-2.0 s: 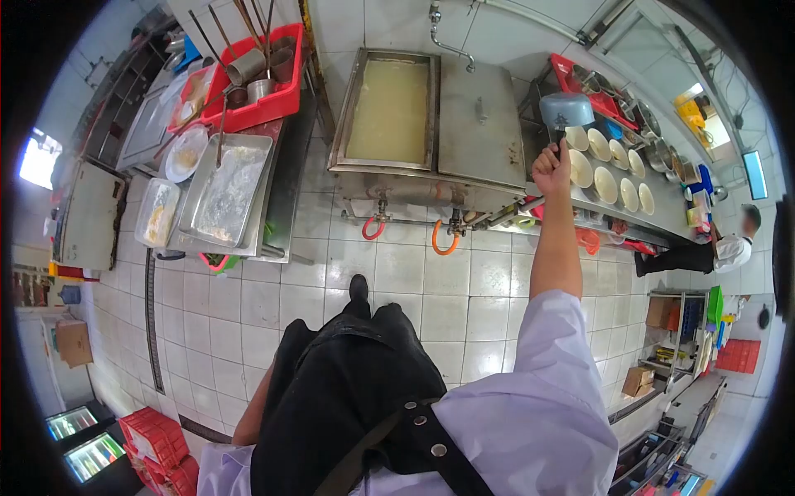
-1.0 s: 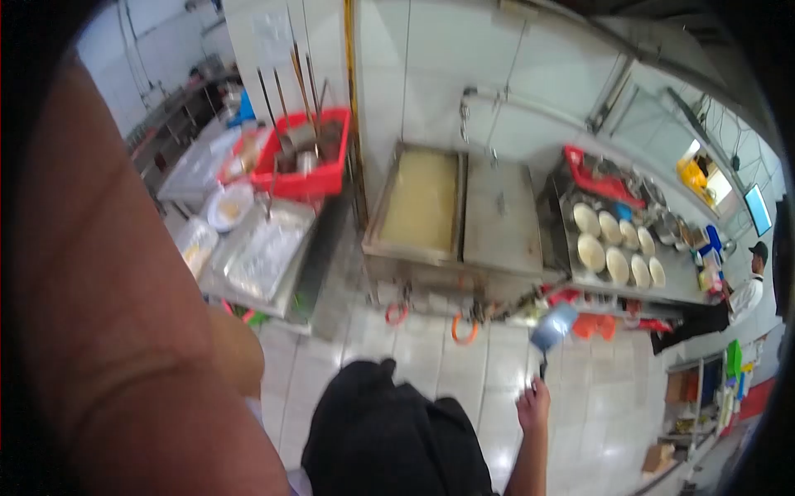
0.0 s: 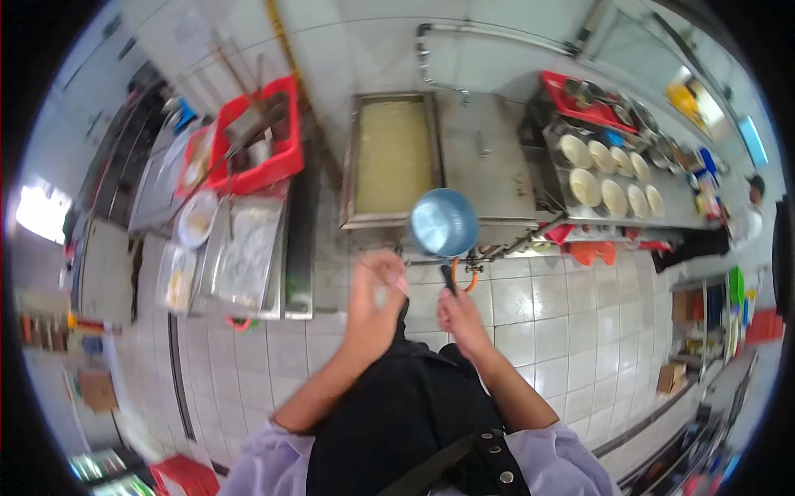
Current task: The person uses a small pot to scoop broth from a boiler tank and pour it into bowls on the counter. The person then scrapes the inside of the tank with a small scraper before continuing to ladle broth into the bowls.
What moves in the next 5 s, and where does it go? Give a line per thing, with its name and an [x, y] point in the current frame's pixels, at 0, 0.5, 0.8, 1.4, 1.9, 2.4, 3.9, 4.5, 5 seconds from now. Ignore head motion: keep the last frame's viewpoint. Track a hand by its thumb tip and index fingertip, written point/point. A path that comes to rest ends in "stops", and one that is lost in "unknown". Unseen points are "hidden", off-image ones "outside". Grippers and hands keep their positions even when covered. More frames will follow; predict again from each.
small blue saucepan with black handle: [443, 224] [396, 169] [383, 137] [393, 146] [402, 162] [391, 136] [540, 128] [545, 116] [562, 114]
left hand: [401, 281]/[395, 266] [391, 219]/[396, 232] [366, 161]/[360, 170] [376, 168]/[374, 168] [390, 178]/[388, 188] [382, 164]/[384, 177] [521, 136]/[512, 145] [525, 127]/[513, 125] [522, 123]/[517, 118]
right hand: [444, 292]/[443, 301] [397, 263]/[396, 268] [452, 301]/[454, 308] [469, 381]/[464, 386] [473, 367]/[469, 372] [476, 368]/[470, 373] [468, 400]/[463, 402] [472, 393]/[464, 396] [470, 390]/[464, 392]

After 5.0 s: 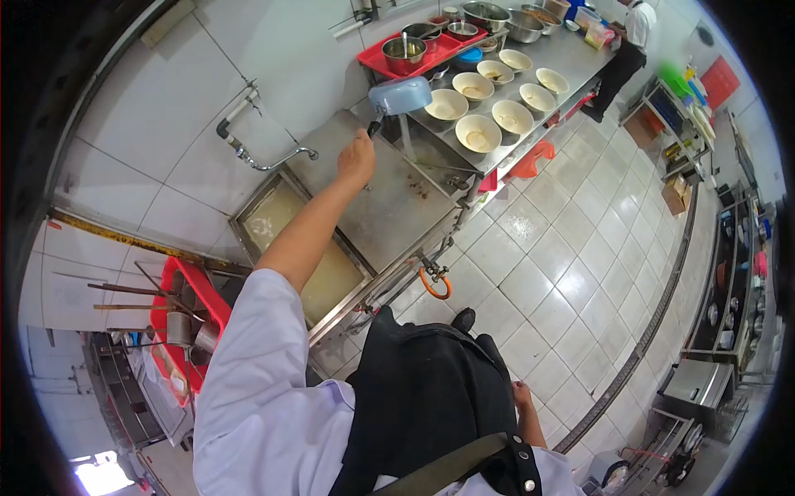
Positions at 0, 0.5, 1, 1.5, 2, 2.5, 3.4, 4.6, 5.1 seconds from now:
small blue saucepan with black handle: [399, 98] [280, 205] [270, 231] [286, 250] [314, 262] [290, 262] [375, 149] [387, 103] [404, 103]
left hand: [369, 143]/[361, 142] [271, 252]/[267, 257] [274, 262]/[273, 263] [295, 275]/[294, 276] [318, 283]/[328, 292] [303, 290]/[315, 299] [370, 179]/[375, 193] [377, 131]/[368, 139] [375, 151]/[370, 150]
right hand: [509, 380]/[506, 383] [504, 371]/[504, 371] [497, 353]/[497, 356] [499, 371]/[497, 374] [508, 339]/[509, 339] [518, 344]/[518, 345] [529, 370]/[527, 372] [531, 356]/[531, 359] [512, 236]/[512, 239]

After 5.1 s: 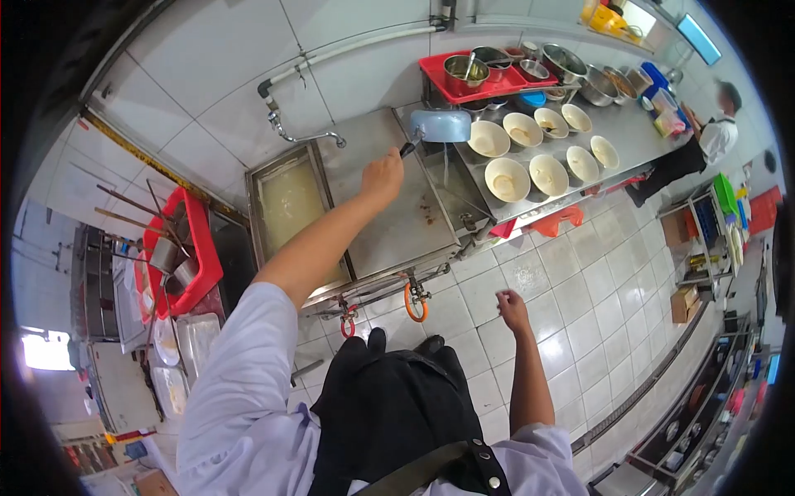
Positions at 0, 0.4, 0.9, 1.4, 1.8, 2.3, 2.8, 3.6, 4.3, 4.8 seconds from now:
small blue saucepan with black handle: [440, 126] [363, 137] [223, 282] [235, 290] [239, 288] [240, 272] [241, 274] [244, 270] stops
small metal scraper: [470, 223] [470, 223] [472, 214] [303, 221] [270, 180] [269, 170] [271, 176] [267, 177] [267, 167] [271, 168]
left hand: [394, 164]/[389, 161] [344, 220]/[333, 222] [265, 332]/[272, 334] [263, 342]/[267, 347] [261, 337]/[266, 340] [259, 314]/[263, 318] [260, 313]/[265, 317] [263, 307]/[266, 311] stops
right hand: [498, 293]/[498, 295] [475, 225]/[475, 243] [474, 221]/[476, 231] [316, 239]/[314, 244] [266, 180]/[264, 184] [268, 167]/[264, 172] [272, 172]/[269, 176] [265, 171]/[264, 172] [263, 164]/[262, 166] [267, 161]/[267, 163]

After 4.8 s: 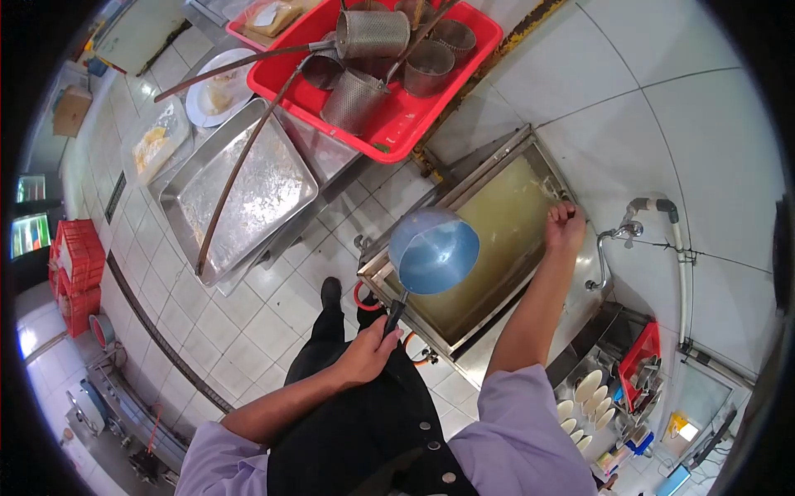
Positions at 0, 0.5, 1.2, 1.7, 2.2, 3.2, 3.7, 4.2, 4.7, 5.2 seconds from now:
small blue saucepan with black handle: [434, 252] [440, 258] [449, 263] [440, 261] [434, 256] [430, 258] [404, 251] [410, 252] [397, 252] [384, 257]
small metal scraper: [558, 193] [557, 203] [562, 206] [553, 198] [564, 215] [548, 220] [546, 219] [535, 226] [513, 252] [519, 248]
left hand: [400, 334]/[393, 333] [405, 338]/[398, 338] [413, 338]/[407, 338] [407, 334]/[401, 333] [401, 334]/[396, 336] [400, 336]/[394, 338] [384, 334]/[381, 334] [391, 333]/[387, 335] [382, 333]/[381, 336] [370, 337]/[370, 339]
right hand: [574, 202]/[573, 206] [567, 220]/[565, 220] [570, 216]/[565, 212] [559, 207]/[560, 206] [574, 224]/[572, 222] [560, 221]/[556, 232] [545, 218]/[550, 213] [535, 217]/[543, 210] [511, 246]/[525, 237] [519, 242]/[530, 237]

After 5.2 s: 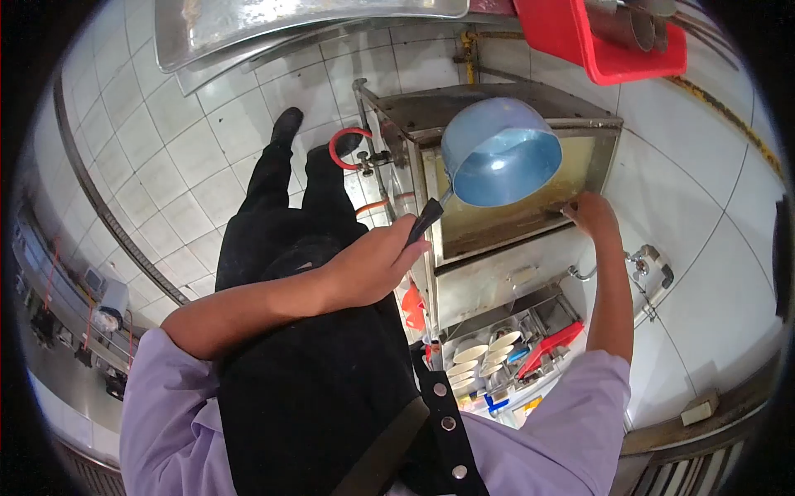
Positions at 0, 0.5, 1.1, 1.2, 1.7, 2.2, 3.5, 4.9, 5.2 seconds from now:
small blue saucepan with black handle: [501, 154] [489, 158] [465, 156] [461, 153] [467, 170] [465, 171] [472, 178] [498, 161] [519, 146]
small metal scraper: [562, 211] [536, 219] [536, 218] [548, 224] [539, 213] [543, 215] [510, 235] [470, 247] [479, 250]
left hand: [424, 243]/[413, 241] [412, 254]/[398, 248] [385, 255]/[377, 248] [384, 254]/[377, 248] [390, 264]/[376, 257] [389, 271]/[376, 263] [397, 268]/[387, 262] [416, 256]/[410, 248] [444, 236]/[434, 233]
right hand: [567, 208]/[576, 210] [546, 214]/[559, 219] [549, 219]/[551, 214] [556, 223]/[559, 217] [554, 213]/[555, 208] [556, 216]/[560, 212] [520, 227]/[522, 225] [483, 248]/[488, 246] [484, 254]/[486, 254]

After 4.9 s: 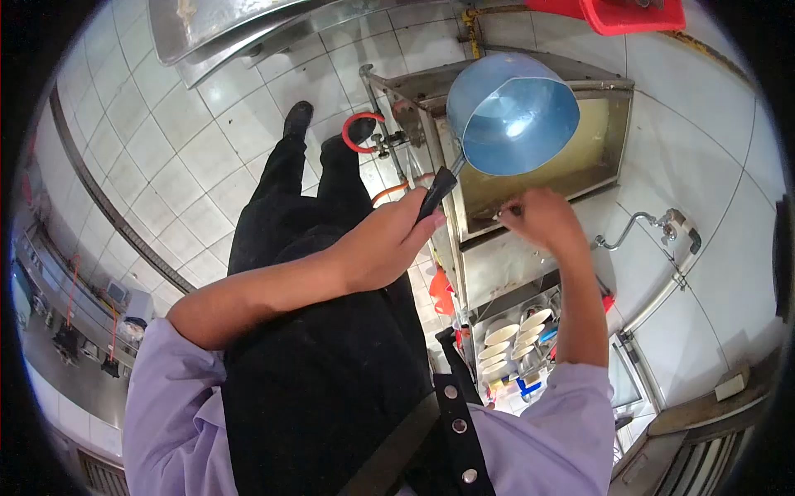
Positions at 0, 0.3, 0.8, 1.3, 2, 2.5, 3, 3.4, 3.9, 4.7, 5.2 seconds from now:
small blue saucepan with black handle: [513, 115] [533, 101] [570, 81] [590, 111] [603, 133] [604, 136] [602, 128] [604, 127] [607, 119] [619, 128] [637, 133]
small metal scraper: [494, 215] [504, 217] [506, 209] [503, 206] [532, 223] [507, 207] [520, 202] [511, 185] [523, 176] [518, 171] [515, 169]
left hand: [438, 220]/[431, 213] [466, 198]/[456, 197] [518, 168]/[510, 172] [542, 181]/[529, 188] [547, 198]/[536, 205] [549, 204]/[536, 209] [545, 200]/[534, 206] [545, 208]/[534, 214] [552, 207]/[540, 214] [564, 211]/[547, 221] [570, 212]/[554, 225]
right hand: [508, 215]/[513, 213] [510, 220]/[511, 221] [515, 211]/[513, 211] [528, 210]/[516, 220] [556, 226]/[541, 237] [531, 208]/[520, 221] [541, 200]/[529, 214] [534, 187]/[522, 197] [544, 176]/[530, 187] [547, 157]/[532, 160] [532, 181]/[513, 186]

